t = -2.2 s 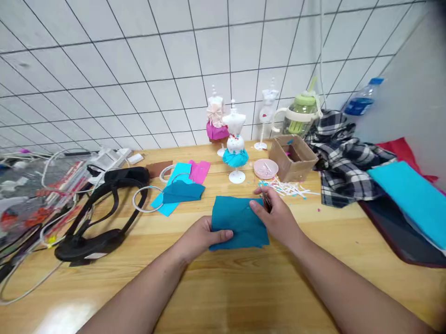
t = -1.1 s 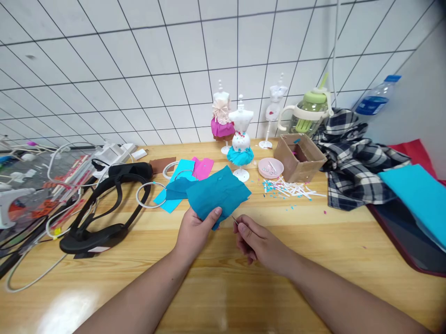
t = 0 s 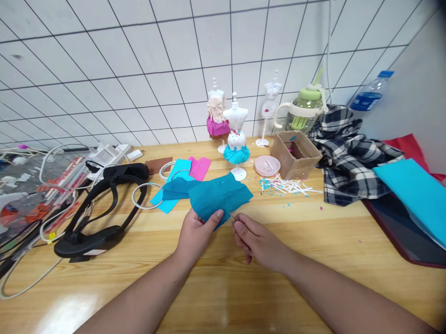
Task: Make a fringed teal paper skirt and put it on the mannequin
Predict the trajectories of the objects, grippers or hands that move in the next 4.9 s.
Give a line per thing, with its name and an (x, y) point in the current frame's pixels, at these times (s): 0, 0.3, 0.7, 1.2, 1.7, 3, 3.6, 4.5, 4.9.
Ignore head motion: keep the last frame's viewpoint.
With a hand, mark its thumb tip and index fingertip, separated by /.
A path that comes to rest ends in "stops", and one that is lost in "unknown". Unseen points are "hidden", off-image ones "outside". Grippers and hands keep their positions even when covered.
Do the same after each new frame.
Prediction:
left hand: (225, 210)/(220, 199) (224, 210)/(216, 198) (226, 212)/(218, 200) (229, 215)/(220, 202) (228, 215)/(219, 200) (224, 212)/(214, 199) (223, 212)/(214, 197) (222, 212)/(208, 190) (223, 212)/(209, 189)

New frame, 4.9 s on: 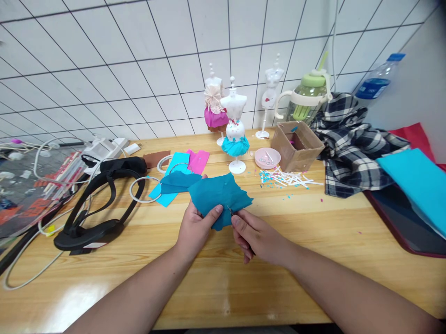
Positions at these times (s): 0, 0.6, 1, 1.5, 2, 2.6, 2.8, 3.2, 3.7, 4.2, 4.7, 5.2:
teal paper sheet: (220, 199) (219, 200) (220, 202) (220, 202) (220, 203) (220, 204) (220, 205) (222, 206) (222, 207) (223, 206) (226, 208) (226, 209)
right hand: (230, 217)/(231, 232) (229, 216)/(229, 229) (232, 215)/(231, 229) (230, 215)/(229, 227) (229, 218)/(229, 230) (231, 214)/(231, 229) (230, 216)/(230, 230) (230, 217)/(226, 228) (228, 221)/(224, 226) (230, 217)/(227, 231) (229, 217)/(222, 225) (229, 217)/(221, 220)

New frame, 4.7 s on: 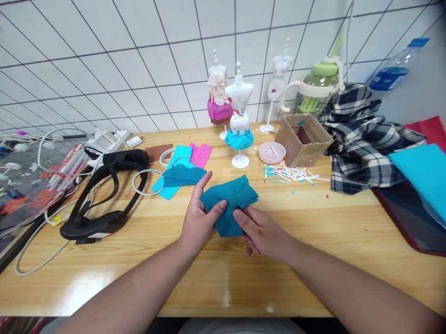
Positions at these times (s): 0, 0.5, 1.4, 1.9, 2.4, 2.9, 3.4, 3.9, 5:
teal paper sheet: (229, 202) (229, 203) (230, 205) (231, 204) (233, 206) (234, 207) (236, 208) stops
left hand: (228, 201)/(209, 173) (229, 200)/(210, 174) (228, 200)/(212, 175) (230, 202)/(214, 175) (232, 205)/(217, 176) (229, 202)/(215, 177) (229, 203)/(214, 177) (231, 205)/(216, 177) (228, 203)/(219, 178)
right hand: (232, 211)/(224, 219) (232, 210)/(224, 214) (232, 210)/(227, 220) (233, 209)/(228, 218) (233, 208)/(228, 218) (231, 213)/(231, 224) (231, 212)/(228, 221) (232, 211)/(230, 221) (232, 211)/(235, 224)

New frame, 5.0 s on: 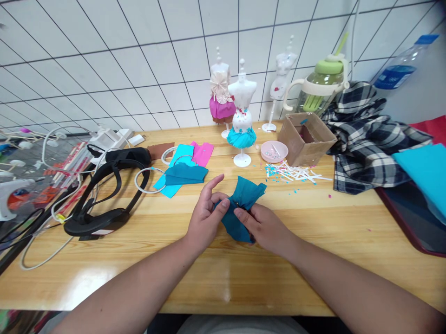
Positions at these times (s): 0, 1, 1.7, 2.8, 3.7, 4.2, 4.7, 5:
teal paper sheet: (240, 208) (235, 213) (237, 213) (238, 217) (243, 213) (237, 213) (230, 209) (230, 209)
black thread snips: hidden (245, 219) (248, 219) (248, 212) (251, 199) (254, 196) (248, 198) (249, 197)
left hand: (230, 201)/(221, 177) (232, 203)/(221, 175) (234, 203)/(230, 201) (233, 201)/(230, 200) (239, 218)/(243, 206) (231, 220)/(236, 215) (215, 205)/(230, 196) (168, 176)/(173, 172)
right hand: (234, 210)/(236, 222) (239, 201)/(240, 225) (245, 201)/(240, 221) (241, 198)/(245, 217) (249, 202)/(253, 196) (254, 200)/(255, 194) (246, 204)/(245, 201) (245, 203)/(243, 201)

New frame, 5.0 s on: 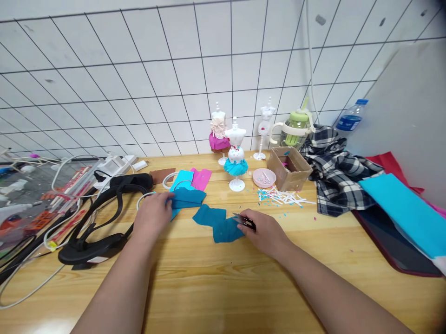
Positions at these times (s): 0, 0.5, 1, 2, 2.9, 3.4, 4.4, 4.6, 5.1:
black thread snips: (245, 221) (241, 226) (240, 232) (237, 223) (235, 232) stops
folded dark teal paper: (187, 198) (189, 215) (187, 219) (177, 208) stops
thin white tape roll: (183, 192) (181, 196) (178, 196) (211, 207) (220, 223) (221, 223) (220, 210) (197, 196) (195, 196)
left hand: (171, 200)/(175, 196) (187, 198)/(185, 193) (181, 196)/(178, 201) (212, 217)/(218, 198) (231, 239)/(231, 240) (234, 239)/(234, 238) (221, 220)/(225, 225) (195, 202)/(201, 206) (202, 202)/(202, 208)
right hand: (241, 226)/(240, 224) (239, 231)/(237, 228) (240, 237)/(236, 233) (244, 228)/(235, 224) (235, 232)/(234, 227) (237, 231)/(239, 224) (238, 226)/(239, 232) (239, 229)/(240, 236) (242, 224)/(245, 231)

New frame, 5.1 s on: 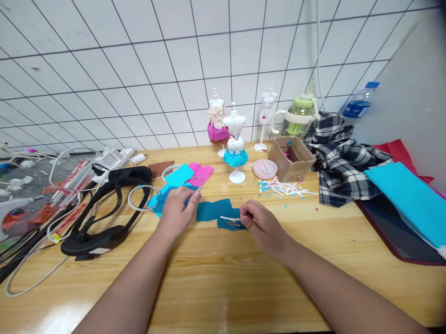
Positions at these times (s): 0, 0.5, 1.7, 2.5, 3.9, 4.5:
left hand: (200, 194)/(201, 200) (224, 217)/(223, 222) (230, 226)/(233, 227) (226, 222)/(229, 229) (228, 222)/(230, 229) (223, 223)/(228, 229)
right hand: (240, 215)/(244, 222) (241, 213)/(243, 219) (238, 222)/(235, 222) (233, 224)/(228, 225) (235, 224)/(230, 224) (234, 227)/(228, 224)

